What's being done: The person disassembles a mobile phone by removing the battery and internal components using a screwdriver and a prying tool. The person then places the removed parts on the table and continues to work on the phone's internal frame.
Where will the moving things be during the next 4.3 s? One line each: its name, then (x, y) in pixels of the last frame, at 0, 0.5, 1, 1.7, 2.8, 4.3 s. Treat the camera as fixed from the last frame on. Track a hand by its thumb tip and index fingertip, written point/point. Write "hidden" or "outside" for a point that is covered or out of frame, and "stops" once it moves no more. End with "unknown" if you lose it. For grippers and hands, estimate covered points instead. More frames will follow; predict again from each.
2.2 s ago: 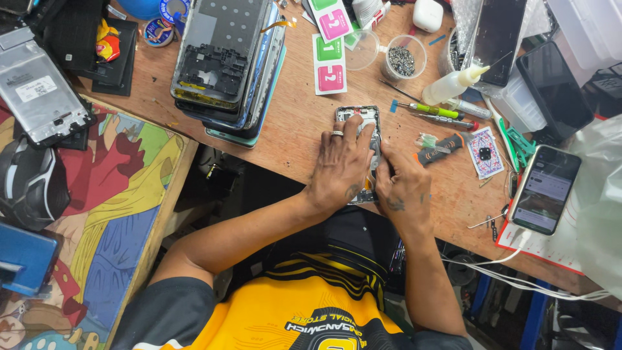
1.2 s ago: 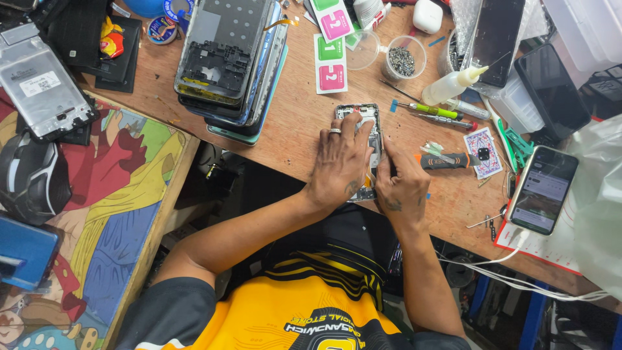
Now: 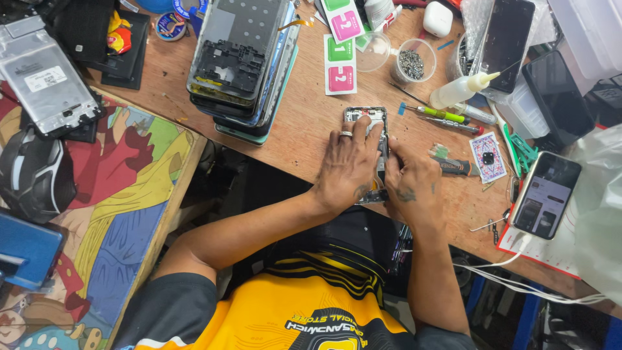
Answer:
thin metal prying tool: (391, 151) (393, 149) (400, 144) (393, 139) (403, 141) (393, 162)
right hand: (392, 154)/(390, 141) (390, 154)/(396, 143) (398, 149)/(400, 140) (400, 145)/(401, 141) (406, 143)/(403, 141) (391, 169)/(392, 154)

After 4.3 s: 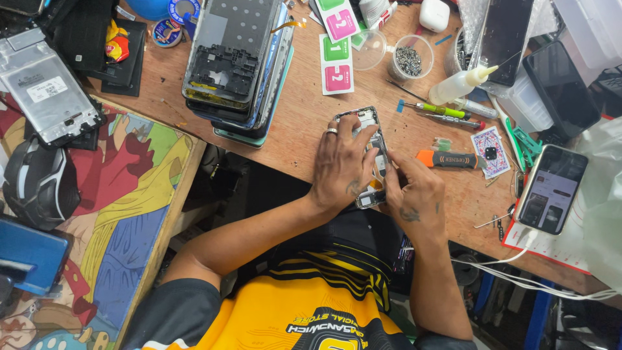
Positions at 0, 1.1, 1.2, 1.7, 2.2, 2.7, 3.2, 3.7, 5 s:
right hand: (389, 167)/(390, 152) (390, 153)/(391, 139) (389, 156)/(391, 142) (391, 155)/(389, 140) stops

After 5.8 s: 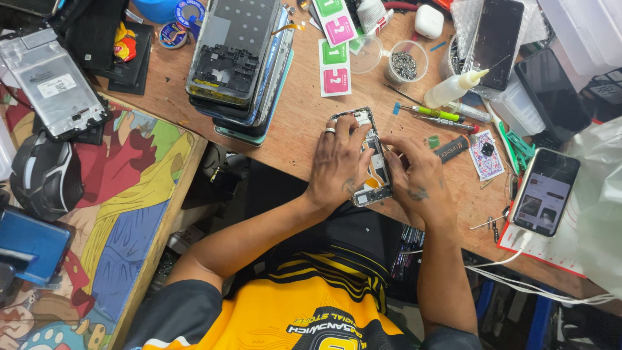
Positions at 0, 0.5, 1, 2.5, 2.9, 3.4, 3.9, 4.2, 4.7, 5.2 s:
thin metal prying tool: (388, 149) (385, 148) (383, 147) (388, 145) (389, 142) (420, 143) (392, 136) (383, 136) (421, 141) (418, 177)
left hand: (372, 152)/(367, 124) (371, 153)/(367, 125) (372, 153)/(366, 126) (366, 161)/(370, 135) (367, 162)/(370, 134) (367, 162)/(370, 135) (365, 160)/(367, 134) (366, 160)/(366, 134) (366, 160)/(366, 128) (334, 133)/(344, 125)
right hand: (389, 154)/(384, 137) (381, 156)/(379, 142) (384, 152)/(378, 135) (388, 149)/(394, 141) (390, 144)/(392, 138) (399, 140)/(402, 134) (373, 138)/(384, 140) (376, 135)/(386, 138) (402, 129)/(410, 147) (425, 161)/(415, 145)

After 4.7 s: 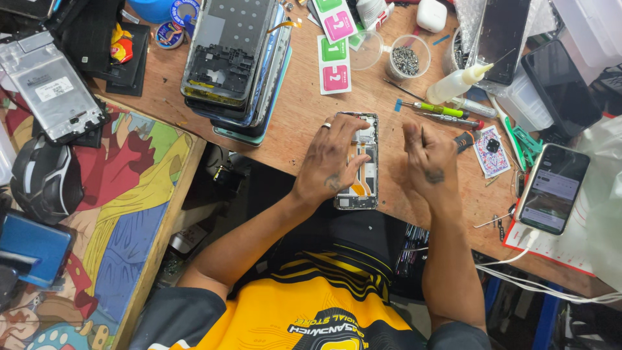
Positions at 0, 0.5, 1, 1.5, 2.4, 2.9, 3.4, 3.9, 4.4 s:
thin metal prying tool: (423, 139) (420, 175) (428, 220) (482, 270) (385, 159) (380, 152) (380, 149) (384, 151) (386, 149)
left hand: (366, 159)/(365, 126) (333, 132)/(343, 124) (401, 188)/(387, 185) (393, 161)/(378, 166) (371, 156)/(373, 135) stops
right hand: (404, 127)/(412, 145) (427, 159)/(416, 143) (419, 211)/(410, 209) (467, 256)/(460, 245) (387, 165)/(387, 146) (381, 157)/(381, 139) (381, 152)/(380, 133) (380, 151)/(382, 132) (383, 148)/(386, 132)

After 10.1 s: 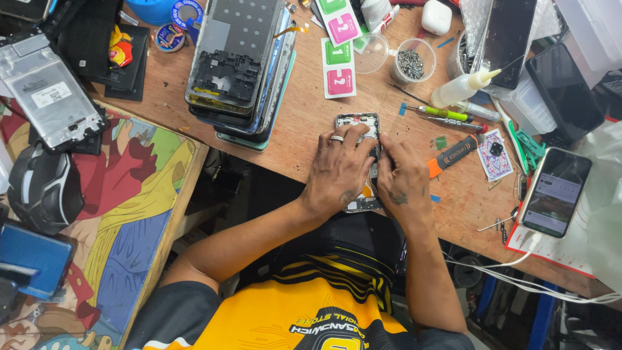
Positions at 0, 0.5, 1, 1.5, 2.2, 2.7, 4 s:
opened phone frame: (360, 162) (359, 162) (360, 161) (361, 165) (361, 165) (371, 152) (359, 152)
thin metal prying tool: (382, 150) (384, 150) (393, 133) (403, 170) (409, 152) hidden (399, 151)
left hand: (373, 163)/(375, 141) (372, 162)/(373, 141) (371, 163)/(373, 141) (396, 158)/(391, 152) (371, 161)/(367, 142) (378, 189)/(355, 126) (360, 165)/(353, 125)
right hand: (383, 155)/(382, 134) (383, 152)/(381, 134) (392, 137)/(396, 124) (398, 174)/(394, 163) (404, 156)/(405, 146) (384, 159)/(385, 162) (398, 159)/(401, 152)

